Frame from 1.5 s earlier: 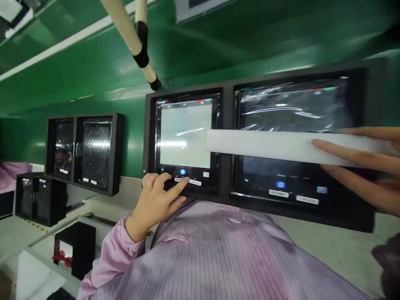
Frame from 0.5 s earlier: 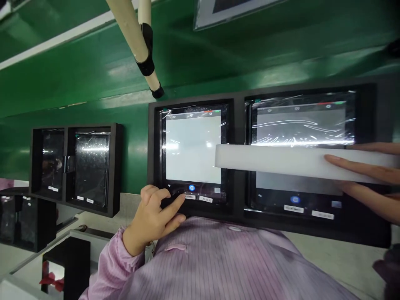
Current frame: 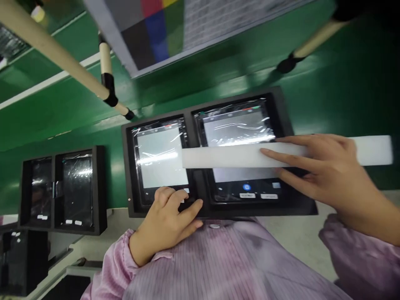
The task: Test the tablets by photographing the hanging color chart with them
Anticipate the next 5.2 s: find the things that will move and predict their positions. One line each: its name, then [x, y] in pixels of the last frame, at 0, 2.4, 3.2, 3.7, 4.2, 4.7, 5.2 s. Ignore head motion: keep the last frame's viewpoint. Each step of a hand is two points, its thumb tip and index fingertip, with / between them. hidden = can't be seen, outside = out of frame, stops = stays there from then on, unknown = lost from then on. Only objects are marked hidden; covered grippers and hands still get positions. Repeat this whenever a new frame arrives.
white foam strip: [288, 154] [374, 148] stops
black tablet: [161, 160] [161, 160] [161, 160] [177, 152] [173, 160] [173, 177] [201, 162]
black two-slot foam tray: [197, 158] [195, 160] [198, 163] [213, 154] [222, 212] stops
left hand: [199, 218]/[199, 201] [144, 201]/[144, 188] [145, 128]/[146, 125] [159, 109]/[160, 112] [145, 96]/[150, 102] [156, 206]/[133, 169] [187, 187]/[128, 174]

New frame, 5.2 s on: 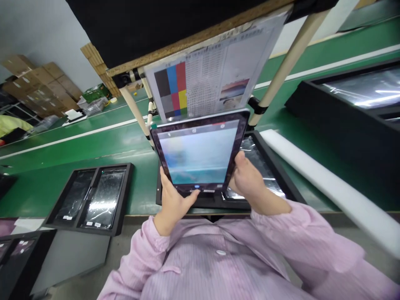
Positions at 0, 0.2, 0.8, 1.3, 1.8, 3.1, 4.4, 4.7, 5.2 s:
black tablet: [199, 157] [204, 146] [205, 145] stops
left hand: [194, 190]/[160, 168] [200, 186]/[161, 166] [200, 186]/[162, 168] [200, 188]/[162, 169] [202, 188]/[162, 169] [202, 189]/[174, 175] [201, 189]/[167, 178] [201, 188]/[160, 173] [196, 187]/[161, 169]
right hand: [236, 151]/[208, 152] [244, 141]/[213, 141] [246, 143]/[220, 137] [247, 144]/[217, 142] [246, 144]/[216, 144] [247, 145]/[220, 142] [246, 146]/[218, 145] stops

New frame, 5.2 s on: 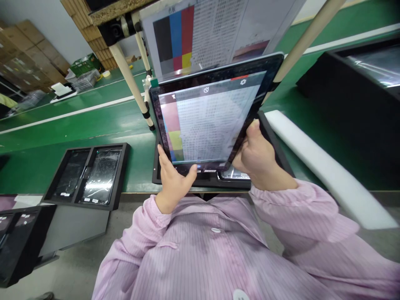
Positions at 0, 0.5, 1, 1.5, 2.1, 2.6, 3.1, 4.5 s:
right hand: [256, 118]/[220, 120] [255, 117]/[218, 122] [256, 117]/[219, 119] [257, 118]/[223, 119] [256, 120]/[222, 120] [258, 121]/[222, 122] [260, 121]/[222, 123] [235, 139]/[221, 131]

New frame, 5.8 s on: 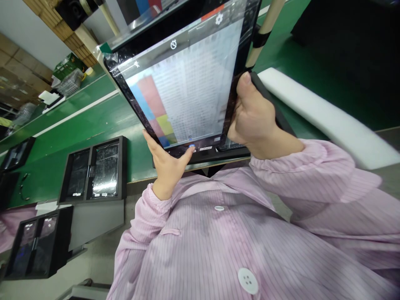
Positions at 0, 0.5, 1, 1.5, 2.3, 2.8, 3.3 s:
black tablet: [184, 88] [183, 88] [183, 87] [183, 88] [180, 117] [188, 115] [178, 131]
left hand: [191, 147]/[144, 131] [191, 147]/[141, 130] [191, 147]/[140, 130] [192, 146]/[140, 129] [148, 135]/[143, 124] [156, 131]/[153, 124] [155, 133]/[153, 130]
right hand: [242, 70]/[204, 88] [243, 69]/[203, 82] [244, 67]/[201, 84] [236, 74]/[202, 78] unknown

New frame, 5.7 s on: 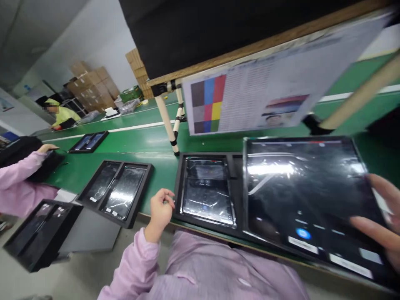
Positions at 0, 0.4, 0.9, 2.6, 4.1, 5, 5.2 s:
black tablet: [306, 200] [241, 160] [242, 153] [247, 152] [250, 154] [214, 169] [221, 179]
left hand: [174, 201]/[175, 193] [231, 215]/[189, 173] [230, 211]/[184, 173] [224, 207]/[183, 170] [230, 208]/[182, 174] [180, 186]/[177, 168] [186, 185]/[184, 168]
right hand: [340, 208]/[361, 172] [317, 195]/[267, 171] [319, 180]/[261, 173] [310, 176]/[263, 169] [307, 184]/[257, 170] [302, 194]/[265, 161] [332, 204]/[319, 143]

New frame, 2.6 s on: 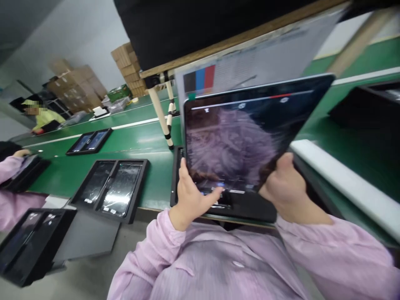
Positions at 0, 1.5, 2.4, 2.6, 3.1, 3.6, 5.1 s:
black tablet: [244, 137] [246, 139] [212, 157] [218, 165] [264, 178] [268, 185] [255, 177]
left hand: [226, 189]/[186, 158] [232, 190]/[185, 161] [184, 173]/[179, 157] [189, 171]/[186, 156] [237, 168]/[231, 161] [226, 183]/[226, 172] [161, 152]/[157, 146]
right hand: [302, 151]/[260, 151] [301, 155]/[256, 151] [296, 164]/[262, 141] [324, 166]/[310, 118] [378, 140]/[326, 128] [298, 175]/[279, 169] unknown

